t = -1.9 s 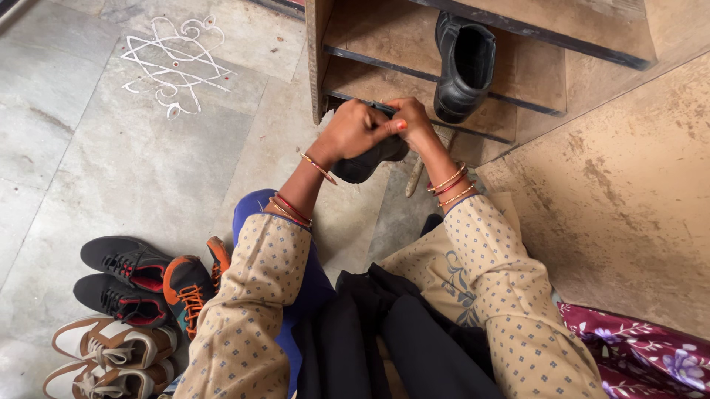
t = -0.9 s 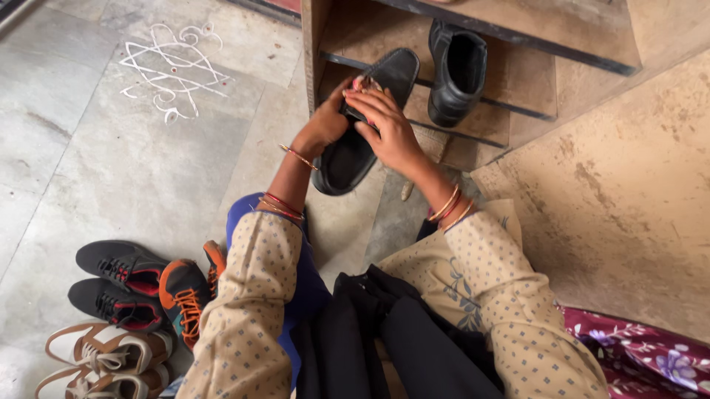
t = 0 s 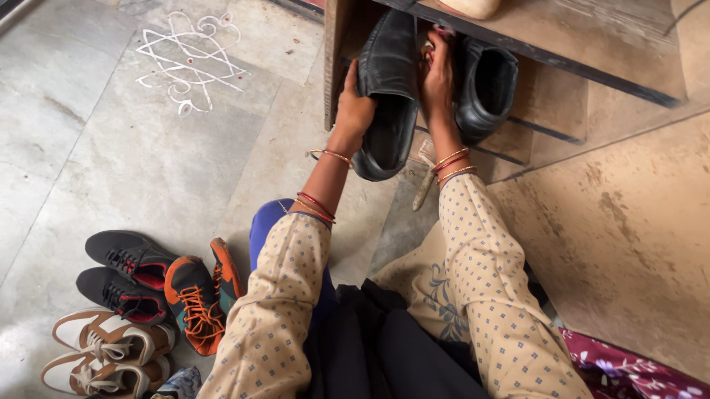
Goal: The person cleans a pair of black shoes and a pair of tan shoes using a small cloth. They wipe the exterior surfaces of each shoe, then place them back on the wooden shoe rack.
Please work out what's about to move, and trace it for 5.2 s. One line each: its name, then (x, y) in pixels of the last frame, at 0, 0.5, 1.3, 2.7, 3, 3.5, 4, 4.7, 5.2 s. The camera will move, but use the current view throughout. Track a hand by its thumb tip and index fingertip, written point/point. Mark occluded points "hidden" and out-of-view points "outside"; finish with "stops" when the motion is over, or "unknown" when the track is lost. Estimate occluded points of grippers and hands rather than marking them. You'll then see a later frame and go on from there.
black leather loafer: (388, 94) (381, 94) (389, 98) (503, 145) (548, 90) (548, 59) (549, 39) (561, 10) (548, 1)
small red floral cloth: (430, 50) (420, 70) (434, 50) (428, 65) stops
left hand: (372, 102)/(354, 60) (367, 105)/(345, 66) (375, 107)/(354, 70) (468, 206)/(469, 106) (520, 126)/(502, 51) (529, 52)/(516, 22) (547, 106)/(524, 20) (545, 54)/(531, 2) (520, 61)/(534, 14)
right hand: (427, 58)/(431, 37) (417, 72)/(432, 54) (423, 58)/(417, 53) (527, 259)/(551, 149) (591, 182)/(604, 98) (615, 106)/(603, 53) (598, 90)/(593, 62) (553, 65)/(581, 58) (527, 67)/(559, 40)

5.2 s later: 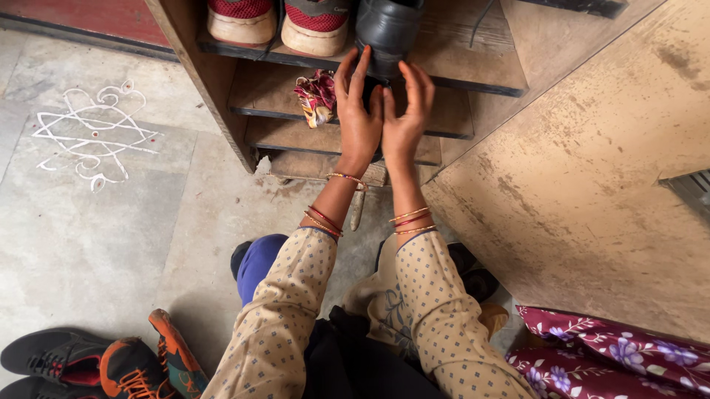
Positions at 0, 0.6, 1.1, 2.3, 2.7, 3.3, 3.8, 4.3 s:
black leather loafer: (376, 94) (376, 94) (371, 143) (423, 251) (459, 211) (498, 143) (486, 91) (472, 53)
left hand: (377, 88)/(367, 48) (352, 91)/(346, 56) (372, 128)/(350, 112) (330, 198)/(361, 158) (373, 171)/(382, 125) (456, 151)/(434, 90) (435, 136)/(424, 81) (440, 123)/(433, 61)
right hand: (386, 90)/(401, 64) (423, 92)/(423, 78) (386, 128)/(388, 120) (350, 210)/(385, 191) (405, 180)/(428, 156) (501, 132)/(504, 110) (469, 106)/(489, 97) (457, 78)/(495, 58)

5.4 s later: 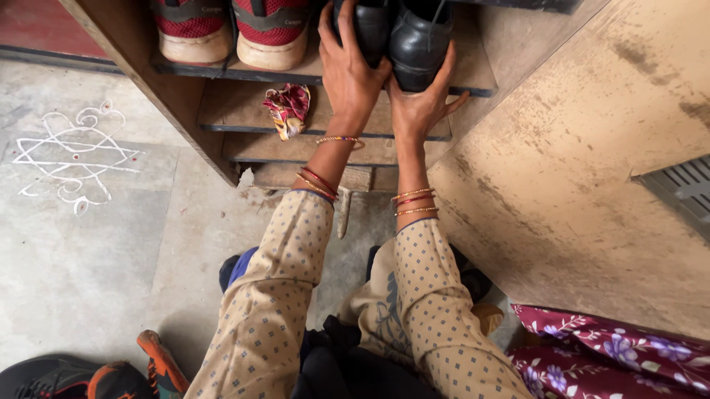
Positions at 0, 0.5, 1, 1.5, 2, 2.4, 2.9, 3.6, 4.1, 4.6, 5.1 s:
black leather loafer: (366, 24) (363, 24) (364, 25) (372, 40) stops
black leather loafer: (420, 42) (416, 42) (415, 37) (436, 43) stops
tan slip-on shoe: hidden hidden hidden hidden hidden hidden hidden outside outside outside (538, 351)
left hand: (383, 59)/outside (379, 58)/outside (382, 58)/outside (362, 86)/(343, 36) (325, 131)/(323, 93) (297, 136)/(280, 103) (300, 136)/(290, 107) (413, 226)/(428, 195) (498, 341)/(504, 323) (485, 360)/(483, 348) (470, 359)/(466, 347)
right hand: (386, 70)/(451, 44) (381, 67)/(449, 34) (383, 67)/(450, 44) (376, 75)/(437, 57) (330, 123)/(365, 94) (297, 133)/(305, 99) (302, 130)/(298, 105) (417, 214)/(429, 192) (505, 320)/(505, 306) (495, 351)/(503, 343) (486, 330)/(485, 322)

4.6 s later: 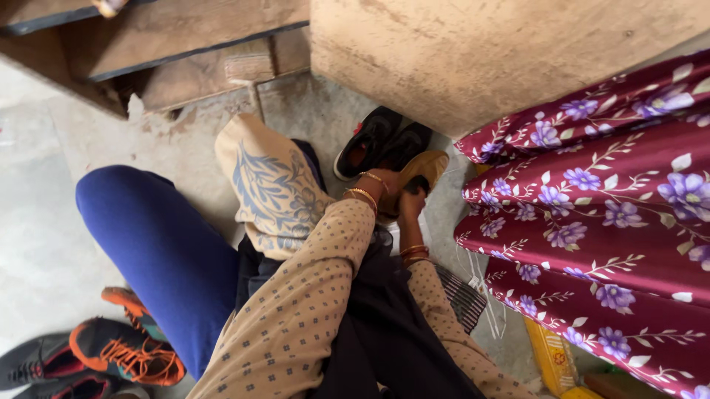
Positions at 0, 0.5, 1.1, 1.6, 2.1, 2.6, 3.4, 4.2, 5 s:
tan slip-on shoe: (417, 180) (417, 147) (419, 128) (367, 103) (240, 44) outside outside stops
left hand: (403, 191)/(403, 183) (394, 197)/(391, 190) (413, 148)/(399, 137) (376, 126)/(342, 103) (283, 85)/(234, 62) (202, 11)/outside (221, 0)/(190, 16) (437, 164)/(429, 163) (428, 193)/(416, 186)
right hand: (404, 176)/(411, 168) (396, 165)/(397, 160) (402, 150)/(401, 144) (378, 144)/(374, 135) (296, 96)/(284, 74) (228, 15)/outside outside/(254, 1) (422, 177)/(413, 179) (426, 188)/(420, 188)

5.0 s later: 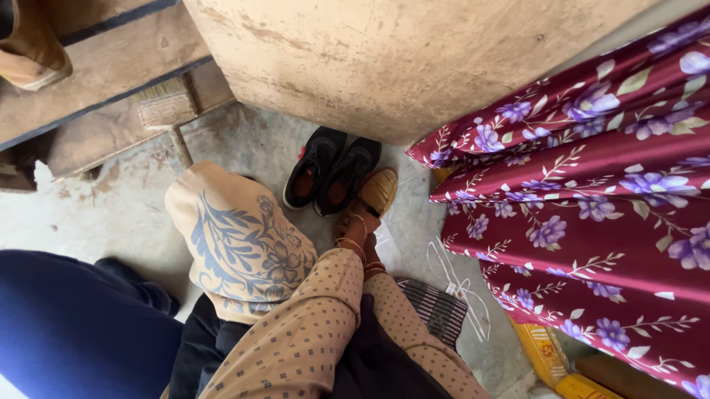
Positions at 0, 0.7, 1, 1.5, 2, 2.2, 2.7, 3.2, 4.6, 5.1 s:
tan slip-on shoe: (373, 199) (376, 189) (351, 180) (260, 133) (116, 71) (101, 55) (85, 33) outside stops
left hand: (375, 225)/(364, 218) (364, 201)/(350, 191) (339, 191)/(333, 186) (248, 153)/(242, 155) (161, 93)/(153, 101) (142, 72)/(136, 81) (155, 65)/(115, 51) (16, 104)/(12, 89) outside/(10, 116) (7, 97)/(41, 97)
right hand: (372, 219)/(368, 219) (365, 215)/(363, 211) (354, 210)/(351, 207) (290, 180)/(285, 174) (195, 98)/(187, 87) (177, 65)/(174, 63) (160, 16)/(165, 7) (65, 47)/(61, 50) (24, 124)/(14, 108) (46, 117)/(25, 99)

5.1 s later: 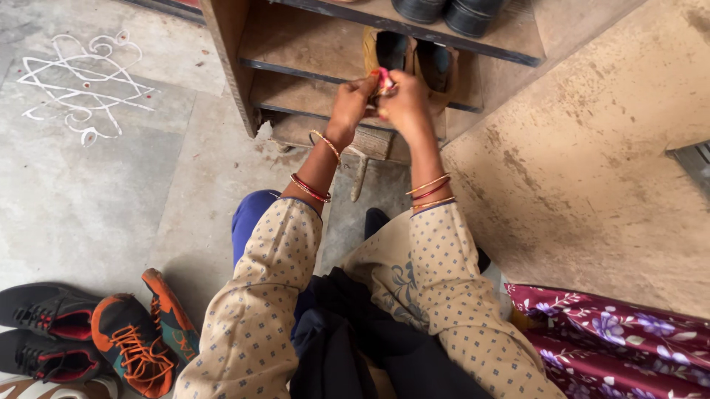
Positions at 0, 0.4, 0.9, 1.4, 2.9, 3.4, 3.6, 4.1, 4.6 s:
small red floral cloth: (382, 81) (433, 72) (402, 66) (370, 75) (375, 71) (356, 77) (360, 74) (372, 73) (369, 81)
tan slip-on shoe: (388, 50) (389, 58) (365, 60) (366, 56) (346, 67) (333, 59) (325, 61) (329, 70) (332, 72)
left hand: (374, 76)/(385, 87) (400, 101)/(405, 78) (346, 83)/(351, 74) (348, 86)/(348, 77) (310, 88)/(318, 87) (336, 76)/(335, 58) (333, 81)/(330, 79) (340, 68)/(337, 59) (326, 61)/(331, 62)
right hand: (381, 101)/(380, 83) (429, 75)/(434, 61) (399, 67)/(402, 59) (355, 82)/(364, 67) (363, 68)/(361, 64) (347, 78)/(341, 73) (349, 81)/(353, 75) (357, 79)/(364, 72) (355, 83)/(366, 76)

